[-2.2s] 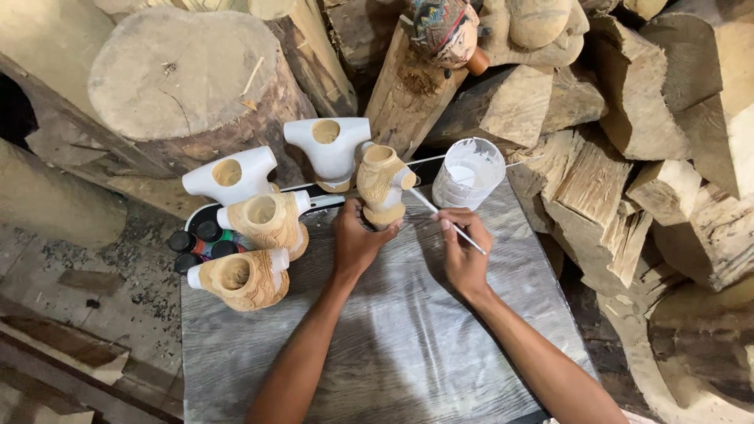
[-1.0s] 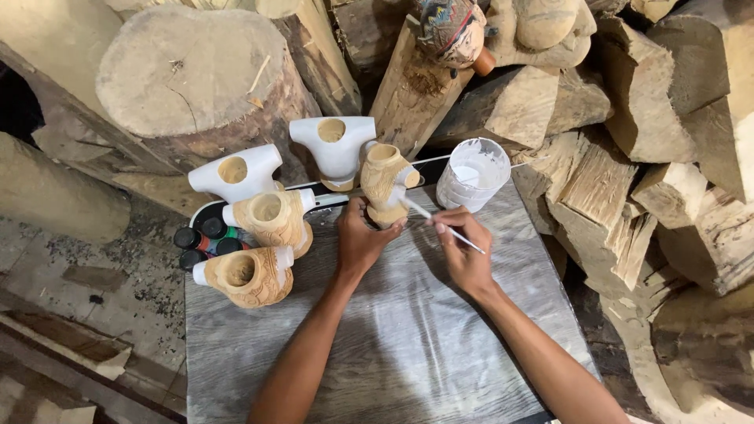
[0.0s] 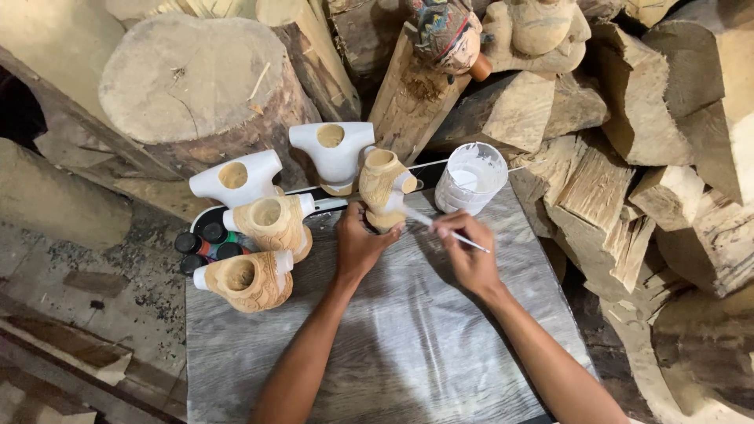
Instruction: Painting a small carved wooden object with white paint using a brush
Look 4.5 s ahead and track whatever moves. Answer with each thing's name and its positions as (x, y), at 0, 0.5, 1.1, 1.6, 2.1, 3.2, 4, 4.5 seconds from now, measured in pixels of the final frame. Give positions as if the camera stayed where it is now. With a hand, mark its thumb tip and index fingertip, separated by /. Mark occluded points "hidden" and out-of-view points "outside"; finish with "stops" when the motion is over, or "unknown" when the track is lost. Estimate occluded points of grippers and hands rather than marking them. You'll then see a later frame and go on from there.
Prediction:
right hand: (435, 229)/(433, 229) (425, 237)/(424, 236) (449, 219)/(446, 219) (445, 224)/(441, 225) (444, 220)/(441, 218) (431, 232)/(428, 231) (437, 226)/(434, 223) (438, 228)/(433, 225)

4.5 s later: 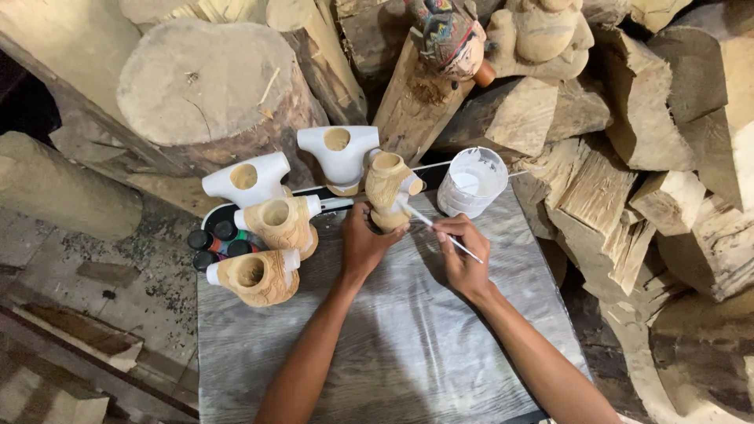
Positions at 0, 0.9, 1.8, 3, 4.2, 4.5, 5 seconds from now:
thin white paintbrush: (439, 231) (452, 229) (440, 250) (449, 236) (438, 236) stops
left hand: (406, 228)/(377, 212) (404, 231)/(376, 212) (393, 243)/(387, 213) (404, 230)/(384, 205) stops
right hand: (439, 231)/(434, 228) (451, 229)/(445, 226) (436, 246)/(432, 247) (446, 234)/(442, 231) (430, 234)/(427, 233) stops

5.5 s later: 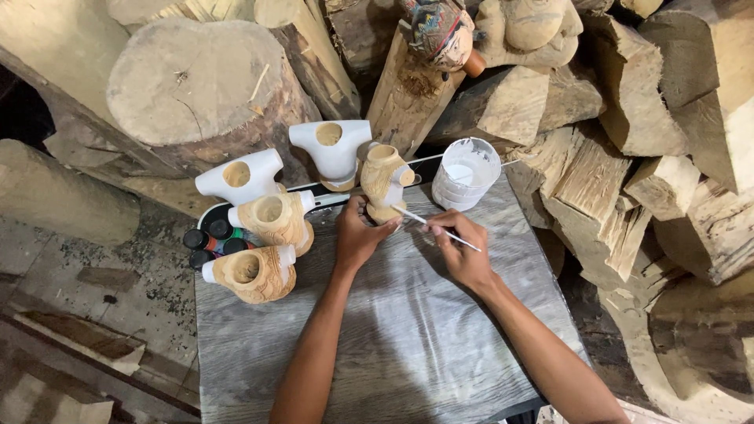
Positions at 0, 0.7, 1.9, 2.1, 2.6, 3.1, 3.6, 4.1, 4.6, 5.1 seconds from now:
thin white paintbrush: (436, 227) (438, 225) (427, 233) (441, 223) (446, 218) (444, 219) (440, 223) (437, 228) (435, 225) (450, 213)
right hand: (431, 225)/(427, 225) (434, 219)/(429, 220) (421, 229)/(417, 231) (438, 218)/(435, 219) (443, 214)/(439, 215) (445, 217)/(440, 217) (436, 220)/(433, 222) (432, 223)/(428, 222) (429, 223)/(426, 222) (447, 209)/(444, 211)

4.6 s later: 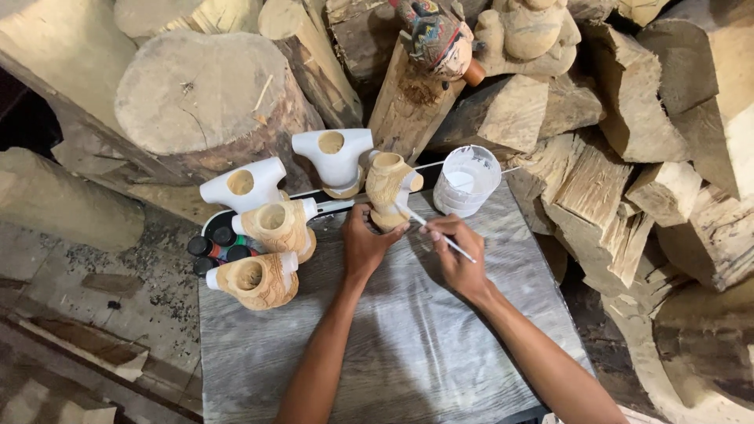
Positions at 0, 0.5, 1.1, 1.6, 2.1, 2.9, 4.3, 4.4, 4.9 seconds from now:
thin white paintbrush: (437, 232) (452, 220) (452, 222) (443, 227) (449, 224) (443, 234) (449, 229) stops
left hand: (404, 226)/(374, 211) (404, 224)/(375, 210) (404, 225)/(375, 210) (405, 226)/(375, 213) (401, 231)/(380, 205) (394, 241)/(383, 212) (410, 226)/(374, 213) stops
right hand: (431, 230)/(428, 229) (449, 217)/(446, 218) (447, 219)/(446, 219) (438, 226)/(436, 225) (447, 224)/(444, 224) (438, 233)/(436, 232) (445, 229)/(444, 226) stops

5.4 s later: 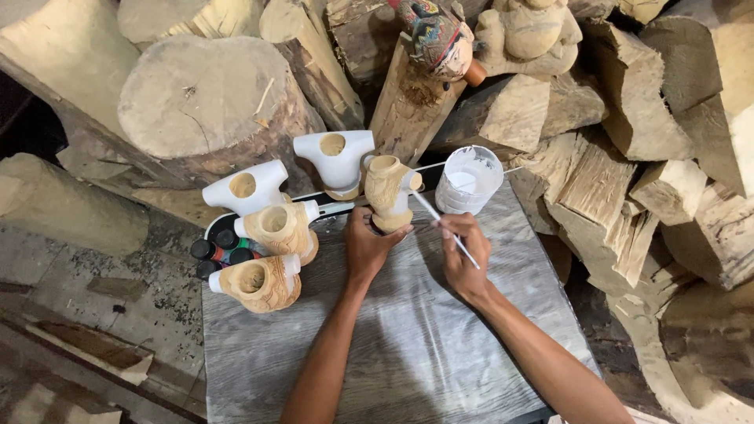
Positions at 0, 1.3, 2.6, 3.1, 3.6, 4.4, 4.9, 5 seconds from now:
thin white paintbrush: (447, 228) (465, 167) (532, 213) (457, 243) (455, 230) (439, 245) (441, 242) (452, 234)
left hand: (408, 225)/(376, 214) (415, 244)/(382, 204) (406, 236)/(377, 204) (412, 227)/(383, 202) stops
right hand: (445, 229)/(441, 226) (459, 181)/(456, 180) (508, 204)/(512, 198) (454, 242)/(457, 242) (454, 231)/(454, 231) (429, 242)/(430, 245) (434, 240)/(434, 242) (451, 232)/(450, 232)

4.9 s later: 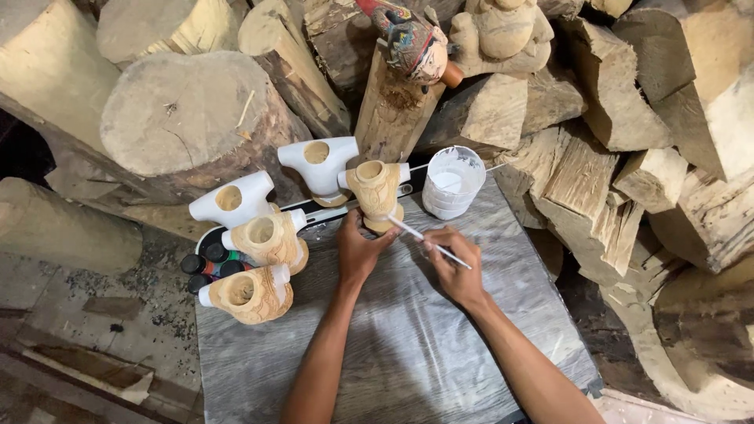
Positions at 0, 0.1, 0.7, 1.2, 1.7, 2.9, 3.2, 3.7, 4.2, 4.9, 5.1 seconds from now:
thin white paintbrush: (429, 243) (439, 234) (437, 240) (436, 242) (424, 253) (437, 237) (434, 242) (427, 250) (447, 233) (434, 249) (430, 249)
right hand: (421, 241)/(421, 242) (437, 232)/(437, 231) (432, 236)/(431, 237) (431, 237)/(433, 238) (415, 249)/(415, 253) (432, 236)/(433, 236) (426, 240)/(427, 241) (419, 249)/(421, 251) (445, 234)/(446, 234) (427, 244)/(429, 248) (421, 247)/(424, 248)

